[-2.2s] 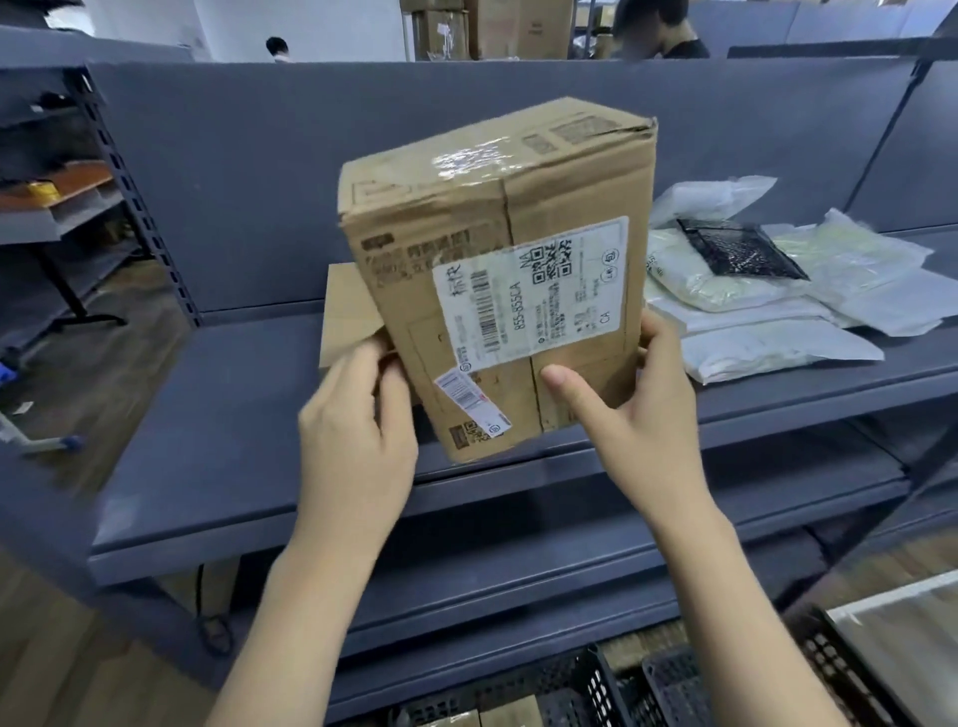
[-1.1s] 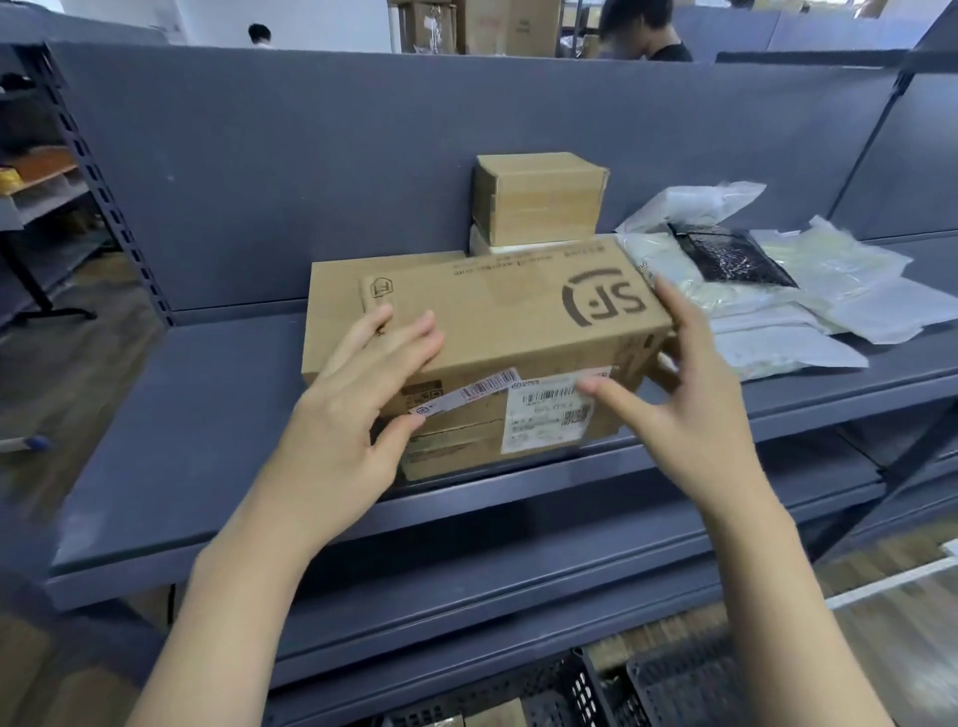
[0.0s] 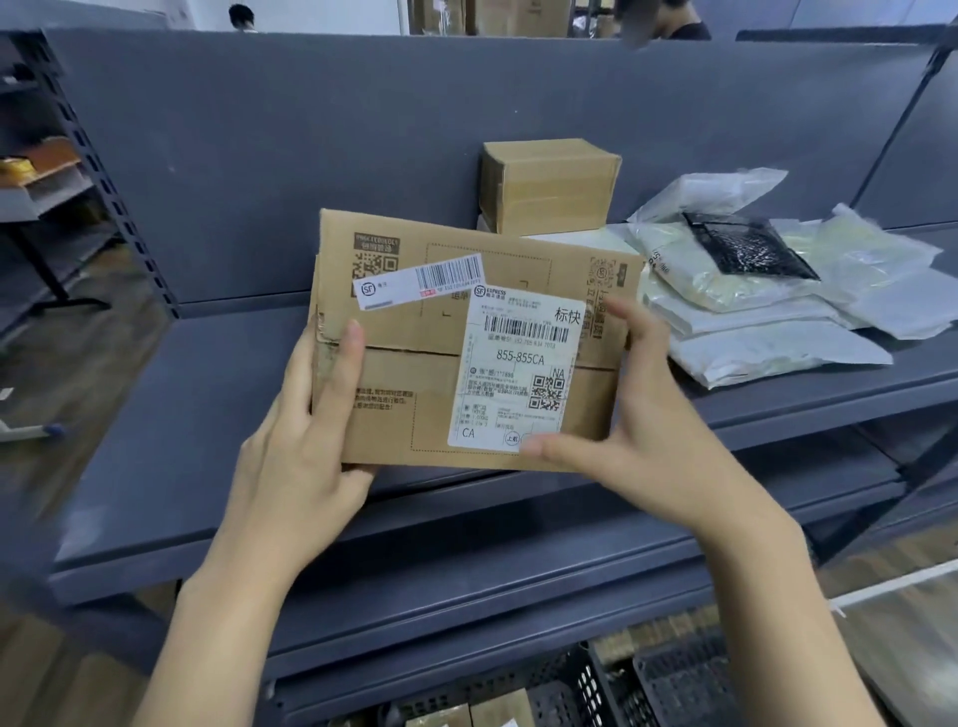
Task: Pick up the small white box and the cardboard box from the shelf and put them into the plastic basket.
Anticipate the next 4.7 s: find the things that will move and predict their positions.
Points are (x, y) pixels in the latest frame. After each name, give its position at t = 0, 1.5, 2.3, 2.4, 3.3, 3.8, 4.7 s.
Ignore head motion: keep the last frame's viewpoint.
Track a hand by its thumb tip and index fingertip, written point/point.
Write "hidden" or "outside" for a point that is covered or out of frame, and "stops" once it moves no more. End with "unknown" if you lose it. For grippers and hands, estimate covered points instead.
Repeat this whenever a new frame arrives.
SF cardboard box with shipping label: (473, 345) outside outside outside outside outside outside
left hand: (360, 467)/(356, 312) outside outside outside outside/(515, 710) outside/(504, 723) outside
right hand: (523, 444)/(592, 298) outside outside outside outside outside outside/(540, 700)

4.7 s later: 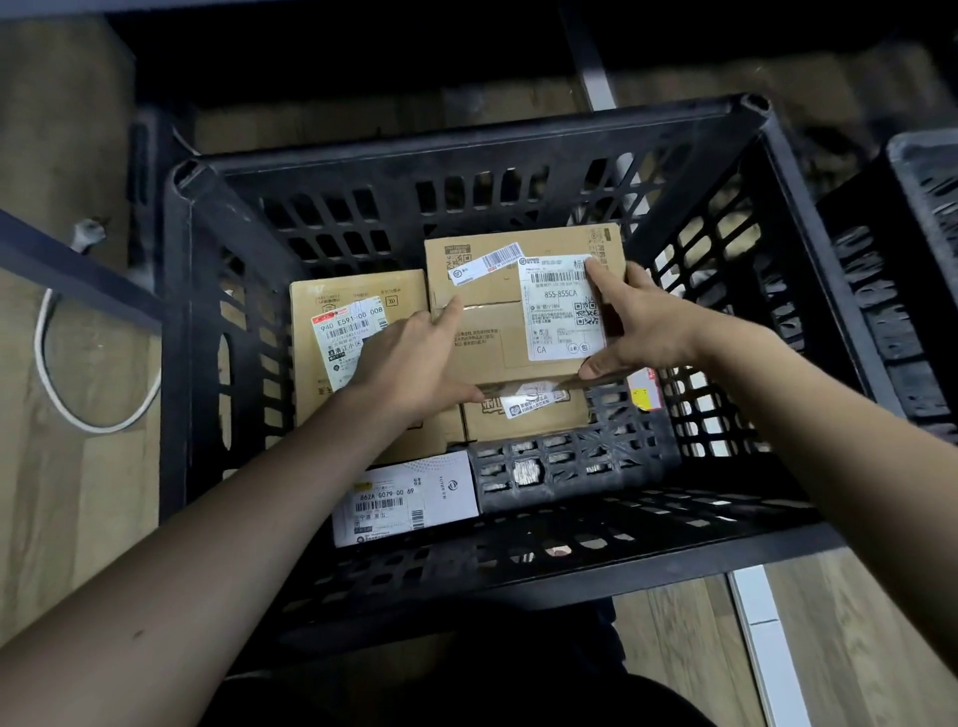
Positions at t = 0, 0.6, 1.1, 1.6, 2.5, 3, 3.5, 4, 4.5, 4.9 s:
SF cardboard box with shipping label: (527, 307) (534, 307) (559, 336) (502, 322) (508, 326) (509, 321) (531, 295) stops
left hand: (485, 394)/(456, 285) (483, 382)/(464, 279) (468, 333)/(501, 274) (516, 420)/(474, 279) (495, 424)/(492, 333) (480, 460)/(492, 380) (478, 529)/(449, 404) unknown
right hand: (583, 375)/(593, 252) (577, 371)/(600, 262) (669, 372)/(639, 291) (568, 422)/(578, 283) (571, 418)/(567, 323) (588, 441)/(567, 362) (660, 423)/(670, 267) unknown

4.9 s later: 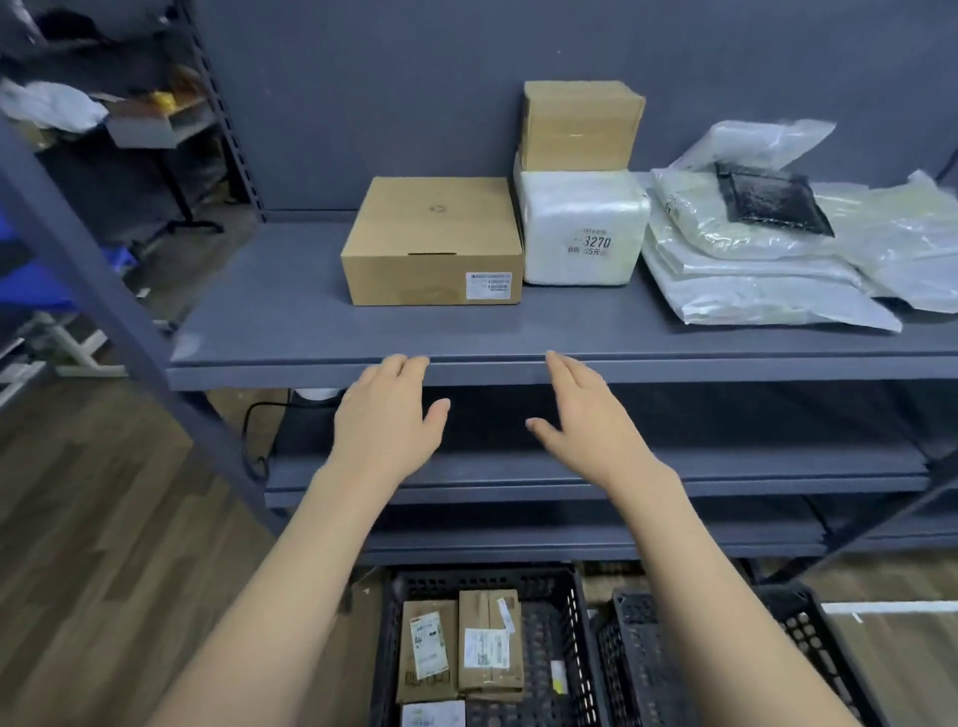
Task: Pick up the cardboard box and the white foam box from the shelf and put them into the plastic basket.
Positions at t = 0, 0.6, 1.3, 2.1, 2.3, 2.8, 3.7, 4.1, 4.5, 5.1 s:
small taped cardboard box: (579, 126) (579, 126) (573, 125) (578, 117) (552, 174) (503, 316) (489, 528) (527, 509) (612, 504) (590, 493)
left hand: (445, 389)/(425, 346) (419, 207)/(409, 173) (567, 160)/(545, 90) (548, 154)/(548, 98) (516, 212)/(514, 161) (449, 379)/(452, 336) (454, 567)/(425, 448) (474, 539)/(481, 439) (585, 569)/(581, 442) (598, 585)/(557, 457)
right hand: (525, 413)/(548, 342) (554, 203)/(569, 161) (607, 150)/(629, 93) (608, 162)/(637, 107) (595, 228)/(616, 182) (514, 383)/(592, 295) (512, 574)/(562, 482) (561, 584)/(595, 467) (668, 572)/(671, 477) (657, 555)/(656, 487)

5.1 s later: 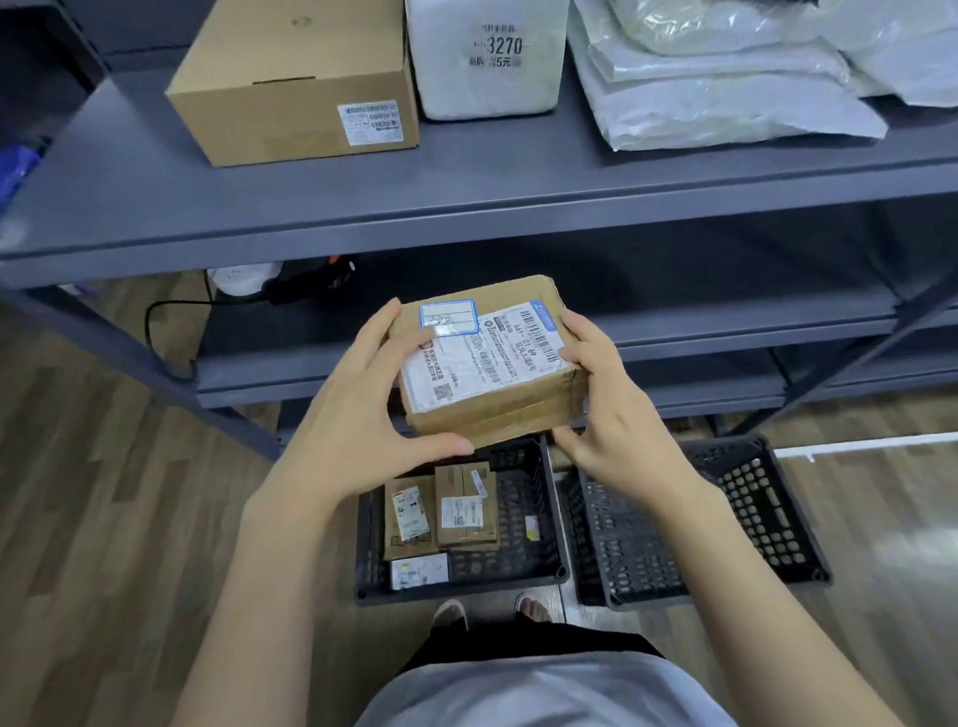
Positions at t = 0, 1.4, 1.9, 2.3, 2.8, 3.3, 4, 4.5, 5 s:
small taped cardboard box: (486, 363) (358, 267) (312, 354) (405, 455) (481, 553) (501, 515) (506, 503) stops
left hand: (472, 456)/(438, 324) (391, 373)/(362, 294) (350, 444)/(341, 379) (413, 528)/(413, 474) (467, 609)/(465, 566) (489, 552)/(488, 521) (499, 528)/(499, 506) (500, 513)/(499, 500) (505, 511)/(506, 502)
right hand: (562, 420)/(551, 349) (419, 370)/(460, 269) (397, 430)/(423, 351) (463, 519)/(475, 457) (508, 610)/(526, 543) (529, 554)/(540, 507) (525, 521)/(537, 486) (530, 511)/(529, 484) (527, 511)/(525, 492)

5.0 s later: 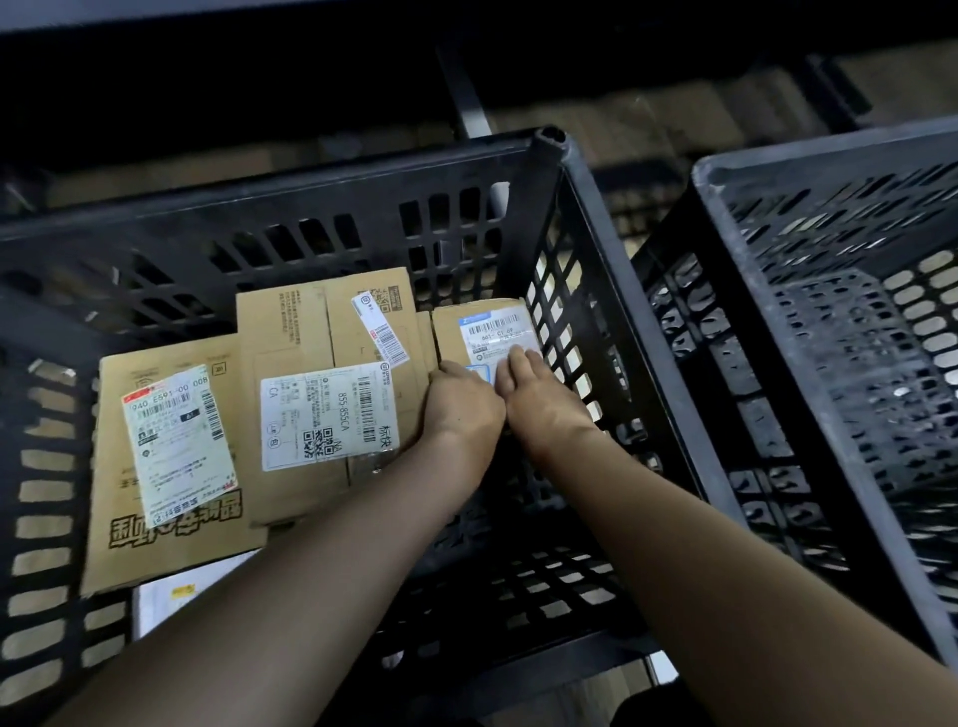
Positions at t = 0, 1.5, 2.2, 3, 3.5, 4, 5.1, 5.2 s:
left hand: (466, 394)/(465, 373) (461, 465)/(471, 390) unknown
right hand: (522, 388)/(511, 344) (523, 456)/(503, 388) unknown

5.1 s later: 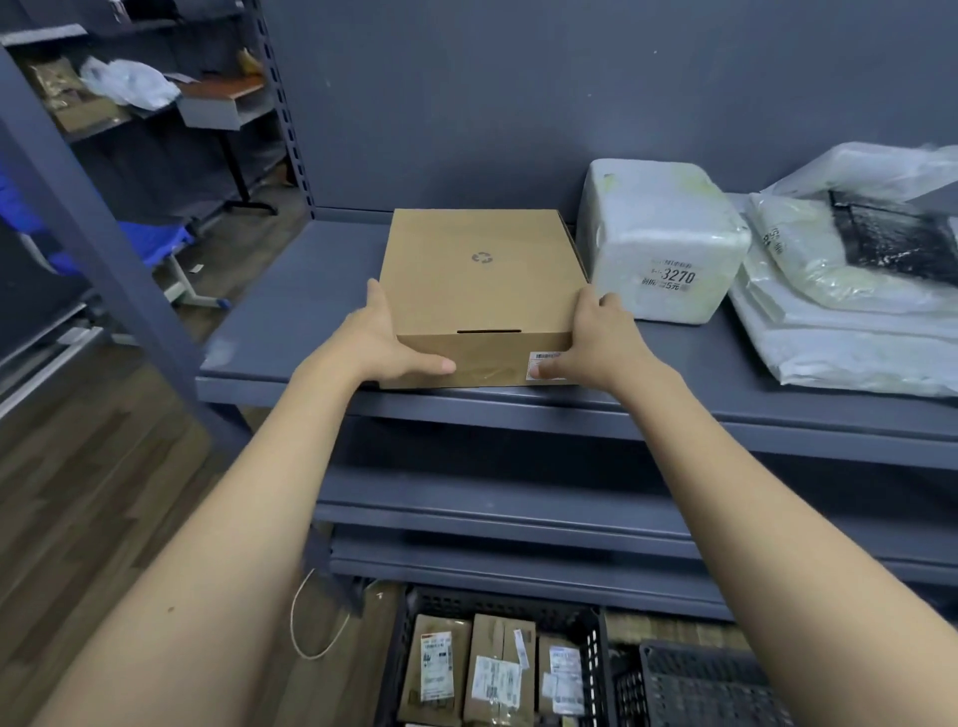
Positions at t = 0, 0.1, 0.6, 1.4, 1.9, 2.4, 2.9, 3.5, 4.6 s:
flat cardboard box with recycling logo: (481, 292) (483, 299) (478, 390) (634, 577) (623, 625) (619, 630) (595, 633) (608, 618) (604, 664)
left hand: (454, 362)/(376, 274) (453, 365)/(386, 292) (441, 543)/(337, 439) outside/(441, 611) outside/(498, 584) outside/(463, 597) outside/(472, 592) outside/(499, 579) outside/(492, 639)
right hand: (529, 371)/(578, 307) (533, 380)/(582, 311) (529, 537)/(637, 420) outside/(716, 661) outside/(738, 666) outside/(818, 565) (738, 713)/(788, 642) outside/(789, 699) (849, 725)/(846, 654)

